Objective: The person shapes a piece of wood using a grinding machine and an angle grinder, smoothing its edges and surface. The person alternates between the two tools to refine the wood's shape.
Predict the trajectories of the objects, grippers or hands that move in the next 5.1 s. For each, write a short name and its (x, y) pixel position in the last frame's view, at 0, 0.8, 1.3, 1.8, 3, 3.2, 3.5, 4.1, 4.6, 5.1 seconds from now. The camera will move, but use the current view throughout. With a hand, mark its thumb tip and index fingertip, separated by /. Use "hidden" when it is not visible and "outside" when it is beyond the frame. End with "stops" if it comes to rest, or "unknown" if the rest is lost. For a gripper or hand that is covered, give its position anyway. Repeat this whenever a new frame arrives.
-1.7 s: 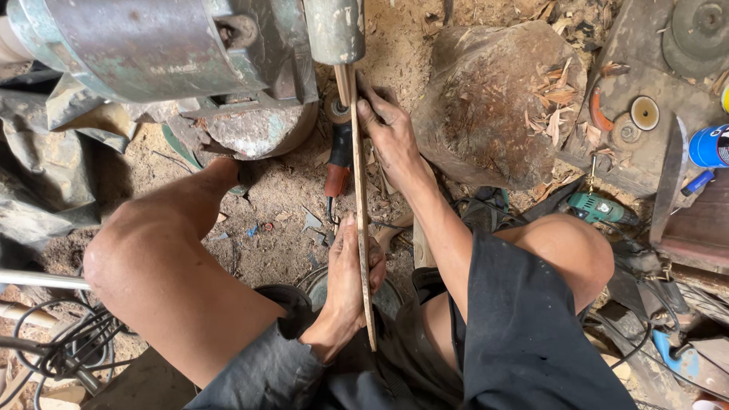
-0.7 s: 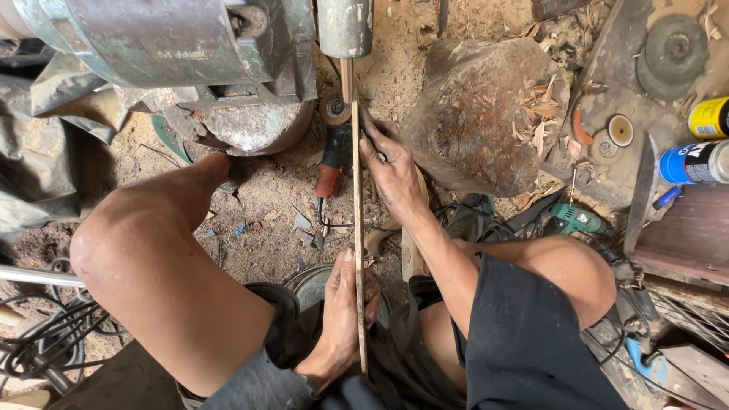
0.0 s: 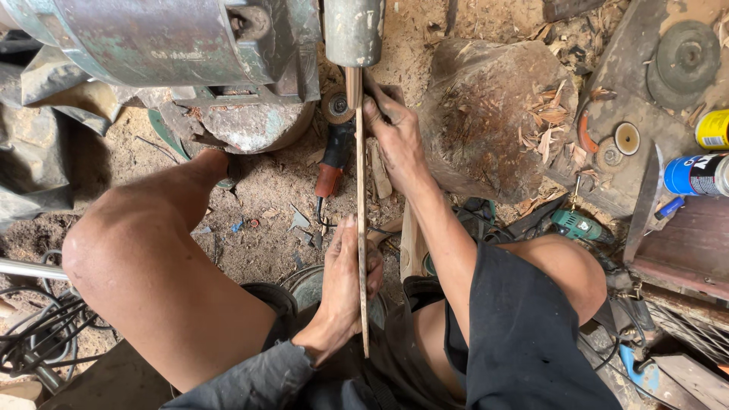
flat curved wooden piece: (361, 211) (366, 164) (366, 155) (361, 181) (466, 146) (502, 191) (467, 190) (404, 128) (369, 118) (369, 124)
left hand: (352, 219)/(364, 242) (350, 143)/(366, 161) (353, 123)/(368, 142) (352, 184)/(364, 205) (399, 224)/(384, 196) (408, 220)/(398, 190) (438, 243)/(467, 241) (392, 193)/(401, 175) (353, 135)/(359, 127) (348, 126)/(355, 118)
right hand: (367, 107)/(360, 88) (382, 46)/(372, 56) (400, 32)/(380, 42) (363, 80)/(358, 67) (518, 126)/(455, 103) (540, 195)/(478, 168) (493, 120)/(467, 151) (425, 82)/(397, 75) (390, 36)/(366, 47) (395, 33)/(367, 40)

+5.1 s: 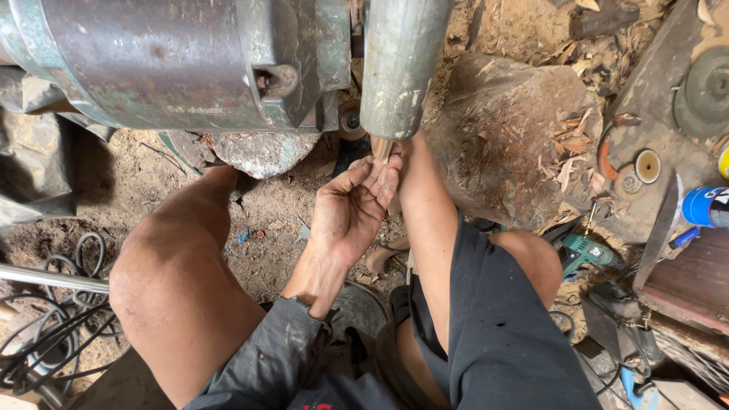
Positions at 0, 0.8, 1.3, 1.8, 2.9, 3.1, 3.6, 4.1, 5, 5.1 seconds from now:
flat curved wooden piece: (383, 154) (385, 155) (385, 156) (382, 158) (386, 157) (383, 156) (382, 153) (385, 154) (391, 170) (405, 173)
left hand: (362, 166)/(371, 159) (363, 171)/(376, 164) (363, 179)/(374, 175) (356, 172)/(368, 162) (359, 173)/(377, 166) (358, 175)/(373, 170) (353, 170)/(368, 163) (352, 167)/(369, 160) (362, 192)/(383, 186) (393, 212)/(402, 206)
right hand: (414, 54)/(382, 56) (408, 56)/(376, 56) (406, 61)/(376, 62) (409, 64)/(380, 61) (409, 59)/(381, 56) (408, 59)/(379, 56) (406, 60)/(379, 57) (407, 59)/(381, 54) (411, 70)/(386, 62) (429, 88)/(400, 79)

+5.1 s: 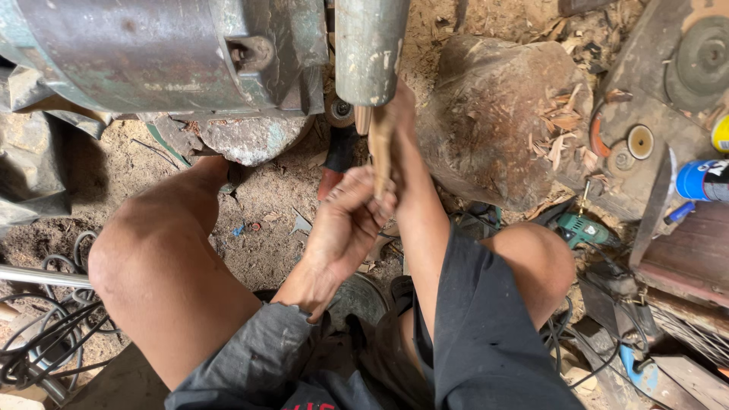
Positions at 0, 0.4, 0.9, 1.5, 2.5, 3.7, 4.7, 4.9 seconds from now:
flat curved wooden piece: (382, 142) (499, 157) (472, 180) (484, 214) (500, 159) (500, 159) (500, 159) (487, 158)
orange and black angle grinder: (338, 150) (338, 150) (338, 150) (338, 150) (329, 139) (511, 243) (522, 243) (522, 250)
left hand: (370, 178)/(378, 173) (450, 255)/(455, 239) (307, 178)/(310, 184) (413, 253)/(411, 227) (333, 178)/(309, 155) (467, 321)/(463, 257) (436, 206)/(433, 203) (423, 197)/(423, 188)
right hand: (403, 60)/(375, 54) (547, 95)/(502, 49) (483, 180)/(477, 149) (493, 200)/(481, 183) (409, 234)/(406, 229) (502, 241)/(496, 214) (523, 237)/(512, 229) (521, 241)/(515, 231)

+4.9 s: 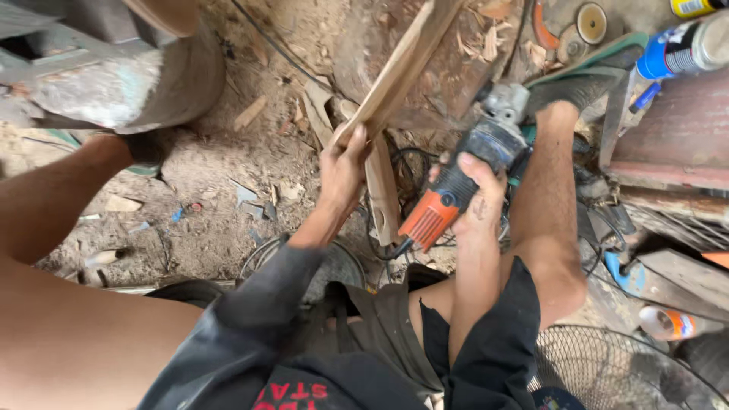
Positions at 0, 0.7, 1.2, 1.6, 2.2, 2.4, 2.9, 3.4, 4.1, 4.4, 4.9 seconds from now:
flat curved wooden piece: (401, 66) (299, 137) (289, 138) (299, 128) (297, 136) (294, 134) (291, 139) (303, 134) (304, 136) (287, 140) (292, 141)
orange and black angle grinder: (469, 171) (329, 201) (383, 171) (315, 192) (356, 169) (317, 198) (372, 171) (377, 176) (366, 182) (356, 179) (386, 174)
left hand: (360, 138)/(363, 130) (223, 143)/(243, 132) (222, 149)/(241, 141) (235, 154)/(245, 146) (230, 156)/(249, 151) (207, 159)/(244, 152) (226, 153)/(245, 148) (236, 151)/(243, 149) (236, 154)/(247, 151) (220, 151)/(242, 155) (218, 149)/(242, 150)
right hand: (467, 161)/(462, 153) (326, 220)/(349, 178) (374, 182)/(400, 149) (317, 219)/(348, 164) (352, 187)/(376, 144) (319, 221)/(342, 177) (366, 184)/(390, 150) (371, 194)/(397, 154) (359, 204)/(381, 168) (352, 199)/(373, 158) (381, 190)/(405, 157)

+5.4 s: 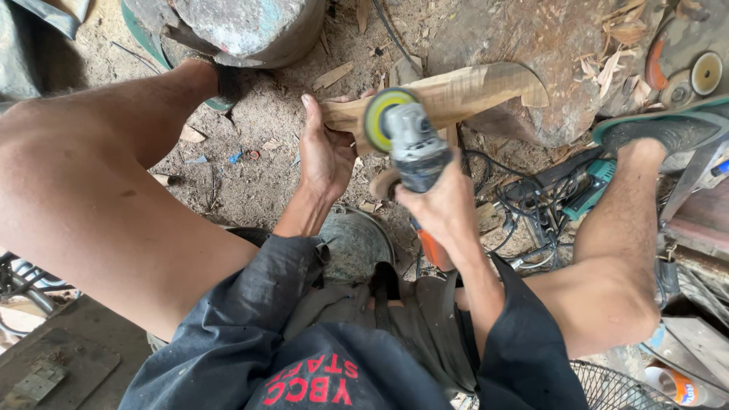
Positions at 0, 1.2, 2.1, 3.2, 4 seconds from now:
orange and black angle grinder: (419, 165) (428, 159) (427, 166) (528, 127) (483, 143)
left hand: (302, 96)/(349, 102) (306, 99)/(352, 98) (351, 120)/(350, 110) (352, 136)/(344, 120) (349, 133)/(339, 121)
right hand: (402, 193)/(434, 157) (400, 178)/(435, 141) (410, 190)/(438, 159) (505, 127)/(536, 113) (468, 155)/(504, 126)

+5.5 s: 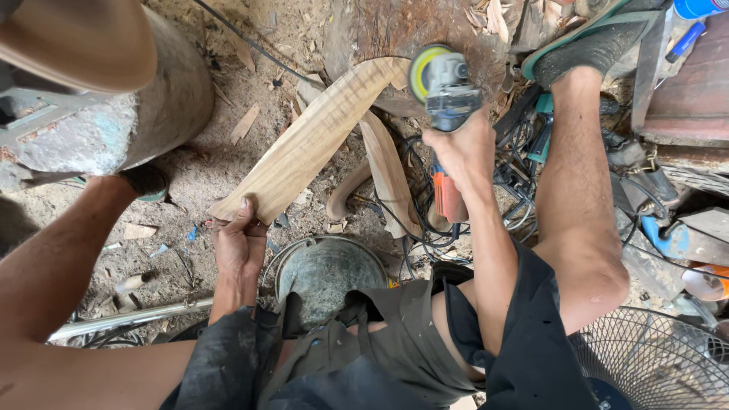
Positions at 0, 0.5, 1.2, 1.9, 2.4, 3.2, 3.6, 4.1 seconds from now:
orange and black angle grinder: (451, 123) (443, 128) (390, 146) (441, 112) (420, 129) (456, 118) (431, 112) (409, 113)
right hand: (427, 136)/(458, 106) (422, 139)/(449, 112) (379, 176)/(401, 130) (419, 131)/(444, 101) (403, 150)/(432, 114) (429, 134)/(455, 102) (411, 131)/(431, 95) (393, 135)/(421, 97)

